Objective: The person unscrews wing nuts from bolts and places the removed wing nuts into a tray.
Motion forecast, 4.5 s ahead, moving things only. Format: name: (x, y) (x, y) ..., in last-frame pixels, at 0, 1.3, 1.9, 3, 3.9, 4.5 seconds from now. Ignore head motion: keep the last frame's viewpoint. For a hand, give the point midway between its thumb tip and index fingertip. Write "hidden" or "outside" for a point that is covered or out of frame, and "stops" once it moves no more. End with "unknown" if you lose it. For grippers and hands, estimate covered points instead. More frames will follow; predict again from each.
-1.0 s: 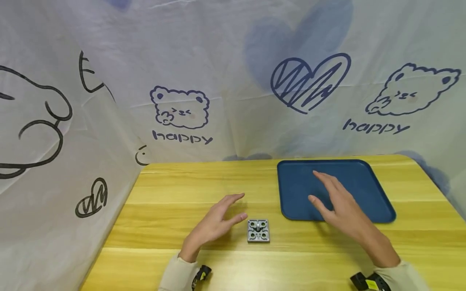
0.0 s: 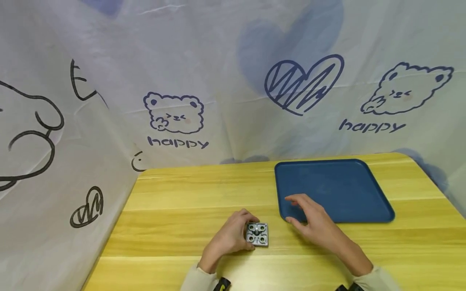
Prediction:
square metal plate with bolt: (257, 234) (253, 209) (260, 197) (260, 189) (257, 189) (262, 189)
black wing nut: (257, 233) (258, 207) (265, 197) (266, 190) (261, 189) (268, 190)
left hand: (254, 230) (251, 203) (257, 195) (258, 188) (255, 187) (261, 190)
right hand: (281, 205) (260, 203) (260, 195) (261, 187) (257, 190) (264, 185)

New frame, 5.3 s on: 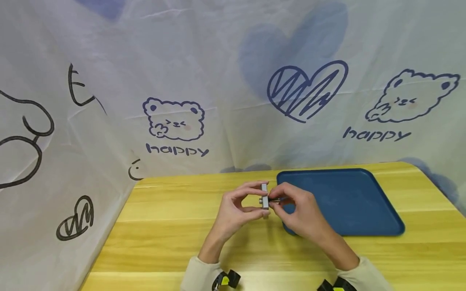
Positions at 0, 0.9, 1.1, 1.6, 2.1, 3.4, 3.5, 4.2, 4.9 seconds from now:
right hand: (266, 200) (271, 191) (270, 193) (269, 198) (267, 201) (270, 194) (269, 195) (268, 200) (265, 204)

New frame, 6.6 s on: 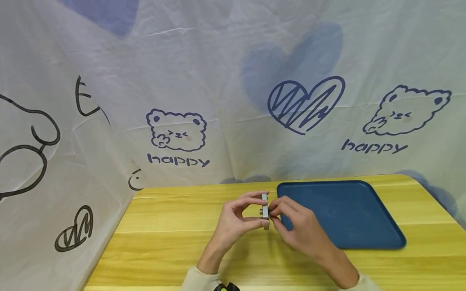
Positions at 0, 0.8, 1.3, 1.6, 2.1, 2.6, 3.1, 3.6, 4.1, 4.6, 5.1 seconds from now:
right hand: (267, 215) (273, 200) (270, 208) (270, 208) (269, 213) (268, 215) (273, 204) (271, 211) (271, 212) (270, 218) (272, 206)

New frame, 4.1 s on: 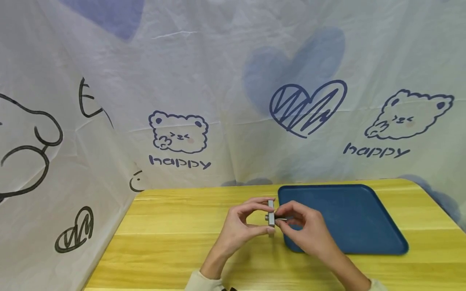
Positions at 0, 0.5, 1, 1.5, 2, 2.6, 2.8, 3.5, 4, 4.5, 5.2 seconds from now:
right hand: (272, 215) (271, 221) (274, 209) (273, 212) (273, 215) (268, 221) (270, 219) (273, 212) (274, 215) (272, 217) (278, 207)

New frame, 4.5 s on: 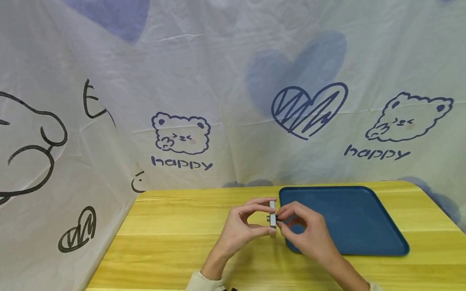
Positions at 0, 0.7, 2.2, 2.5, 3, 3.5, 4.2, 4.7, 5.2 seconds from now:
right hand: (274, 218) (279, 207) (274, 220) (272, 221) (277, 209) (276, 215) (273, 217) (274, 222) (279, 208)

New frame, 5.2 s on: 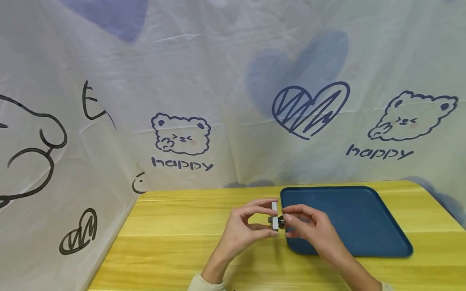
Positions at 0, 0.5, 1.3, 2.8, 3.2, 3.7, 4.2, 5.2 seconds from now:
right hand: (280, 209) (279, 217) (278, 226) (280, 218) (278, 223) (277, 224) (282, 213) (280, 219)

